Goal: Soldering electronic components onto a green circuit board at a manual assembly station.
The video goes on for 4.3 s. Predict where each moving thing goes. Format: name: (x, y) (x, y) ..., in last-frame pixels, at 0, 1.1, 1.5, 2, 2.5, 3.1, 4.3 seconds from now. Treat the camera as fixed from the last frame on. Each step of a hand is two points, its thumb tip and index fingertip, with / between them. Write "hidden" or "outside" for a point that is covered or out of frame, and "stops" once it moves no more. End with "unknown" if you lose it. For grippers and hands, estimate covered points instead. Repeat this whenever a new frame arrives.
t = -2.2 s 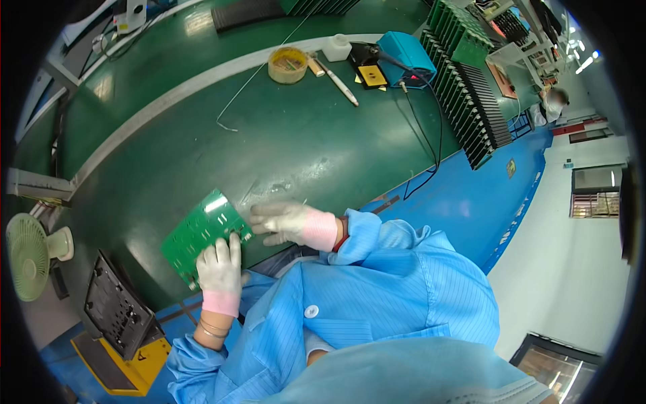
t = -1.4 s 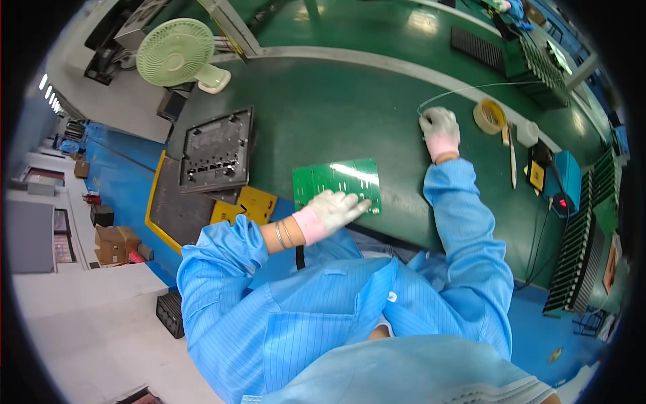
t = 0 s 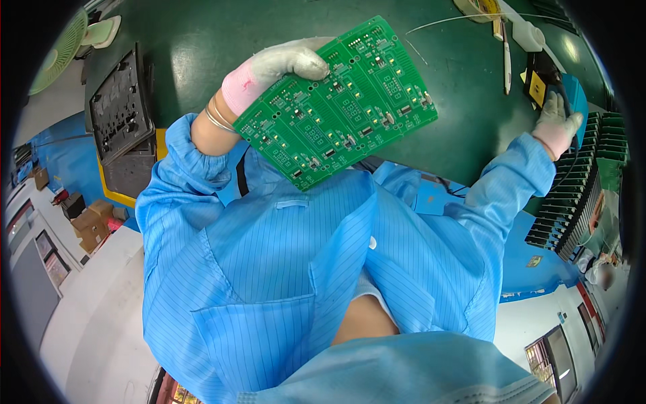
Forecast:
green circuit board: (338, 103) (326, 113) (328, 112) (328, 118) (324, 138) (324, 143) (317, 113)
soldering iron: (561, 93) (448, 114) (445, 110) (442, 112) (437, 117) (431, 113) (402, 67)
left hand: (313, 66)/(350, 65) (308, 77)/(328, 74) (309, 72)/(325, 77) (319, 73)/(338, 80) (332, 105)/(361, 96) (328, 109)/(358, 101) (332, 91)/(357, 83)
right hand: (553, 96)/(567, 101) (448, 138)/(453, 118) (446, 135)/(449, 115) (451, 141)/(453, 116) (469, 136)/(455, 112) (467, 129)/(451, 105) (403, 93)/(429, 61)

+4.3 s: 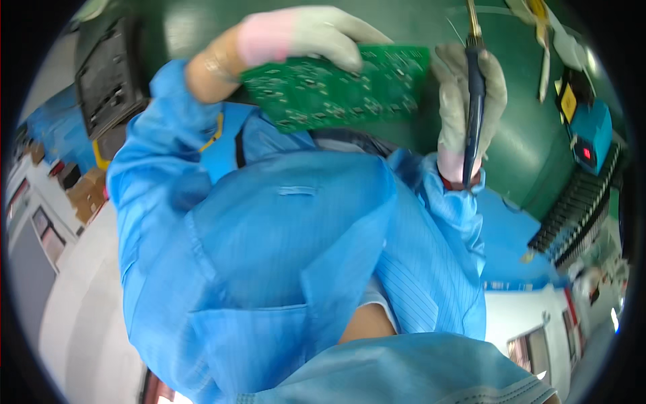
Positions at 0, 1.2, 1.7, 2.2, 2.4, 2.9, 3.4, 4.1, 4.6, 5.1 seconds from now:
green circuit board: (338, 87) (362, 82) stops
soldering iron: (475, 69) (486, 76) (494, 88) (498, 107) (507, 119) (532, 119) (491, 74) (473, 109) (461, 113) (459, 112)
solder wire: (466, 30) (466, 30) (466, 30) (466, 30) (466, 30) (466, 30) (466, 30) (390, 48) (394, 53) (395, 55)
stack of black fixture trays: (109, 79) (106, 100) (93, 151) (110, 155) (123, 125) stops
left hand: (364, 67)/(391, 62) (114, 117)/(124, 104) (133, 154)/(135, 143) (137, 143)/(142, 136) (186, 100)/(189, 100) (211, 115)/(218, 107) (417, 35)/(453, 8) (380, 51)/(386, 42) (379, 54)/(387, 47) (387, 57)/(392, 49)
right hand: (447, 87)/(482, 58) (475, 72)/(498, 52) (487, 73)/(513, 56) (492, 81)/(516, 68) (502, 99)/(535, 94) (493, 97)/(535, 107) (469, 58)/(501, 44) (476, 133)/(482, 100) (470, 134)/(470, 108) (468, 130)/(468, 105)

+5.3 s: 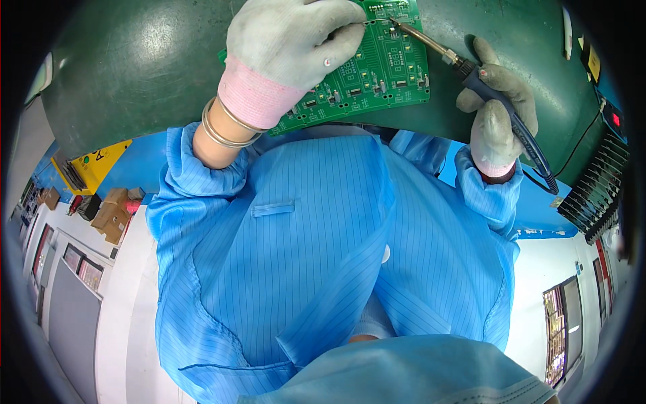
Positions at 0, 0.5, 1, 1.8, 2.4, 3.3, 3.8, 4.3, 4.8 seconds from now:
green circuit board: (345, 67) (334, 62) (330, 61) (329, 62) (322, 62) (332, 57) stops
soldering iron: (476, 81) (483, 80) (434, 76) (436, 77) (379, 78) (372, 78) (506, 120) (569, 159) (582, 159)
solder wire: (373, 21) (316, 10) (334, 27) (334, 28) (295, 37) (288, 75) outside hidden hidden
left hand: (358, 24)/(363, 13) (294, 20)/(294, 10) (311, 35)/(311, 26) (303, 45)/(302, 36) (264, 61)/(261, 51) (248, 94)/(249, 88) (218, 12)/outside unknown
right hand: (491, 108)/(483, 67) (508, 113)/(487, 63) (456, 110)/(443, 57) (461, 114)/(448, 63) (393, 104)/(387, 58) (400, 112)/(385, 57) (511, 143)/(495, 83) (569, 178)/(570, 146) (574, 174)/(580, 158)

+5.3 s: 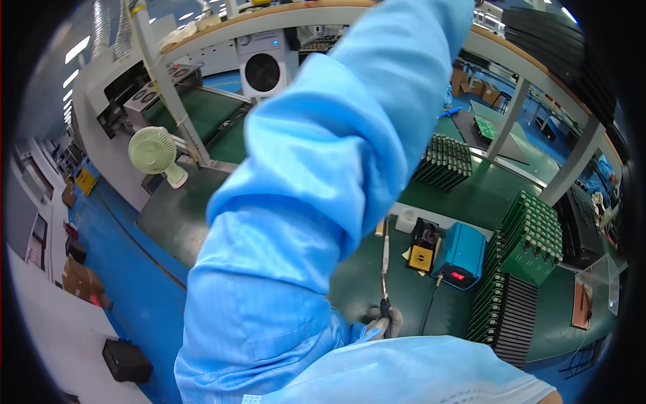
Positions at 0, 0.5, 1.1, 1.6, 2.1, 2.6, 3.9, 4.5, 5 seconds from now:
green circuit board: (262, 282) (262, 282) (262, 282) (262, 282) (262, 282) (262, 282) (254, 277) (253, 277) (249, 274)
soldering iron: (386, 309) (380, 306) (367, 292) (354, 305) (339, 318) (293, 279) (254, 284) stops
solder wire: (308, 232) (308, 232) (308, 232) (308, 232) (282, 245) (253, 259) (235, 270) stops
left hand: outside outside (239, 0)/outside (218, 57)/(225, 39) (293, 234)/(307, 220) (259, 289)/(266, 280) (231, 274)/(232, 269) stops
right hand: (387, 319)/(392, 309) (378, 318)/(385, 304) (359, 310)/(374, 302) (351, 307)/(368, 299) (336, 327)/(347, 315) (274, 297)/(291, 279) (248, 291)/(260, 282) stops

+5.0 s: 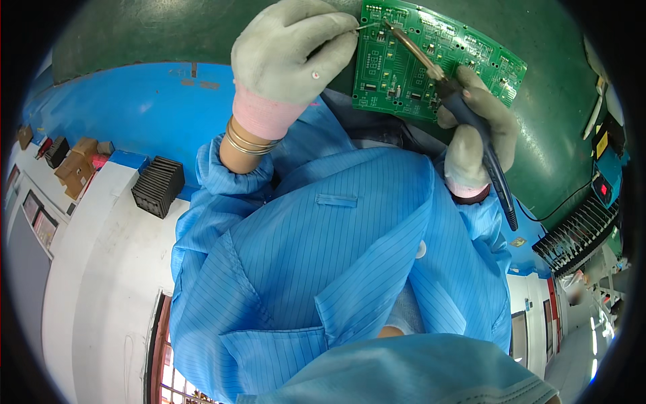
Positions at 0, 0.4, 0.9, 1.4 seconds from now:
green circuit board: (437, 64) (444, 74) (439, 60) (453, 80)
soldering iron: (454, 102) (550, 138) (537, 129) (557, 157)
left hand: (351, 35)/(352, 23) (315, 5)/outside (329, 41)/outside (325, 35)/outside
right hand: (465, 140)/(471, 89) (530, 136)/(567, 131) (503, 124)/(551, 120) (520, 156)/(574, 154)

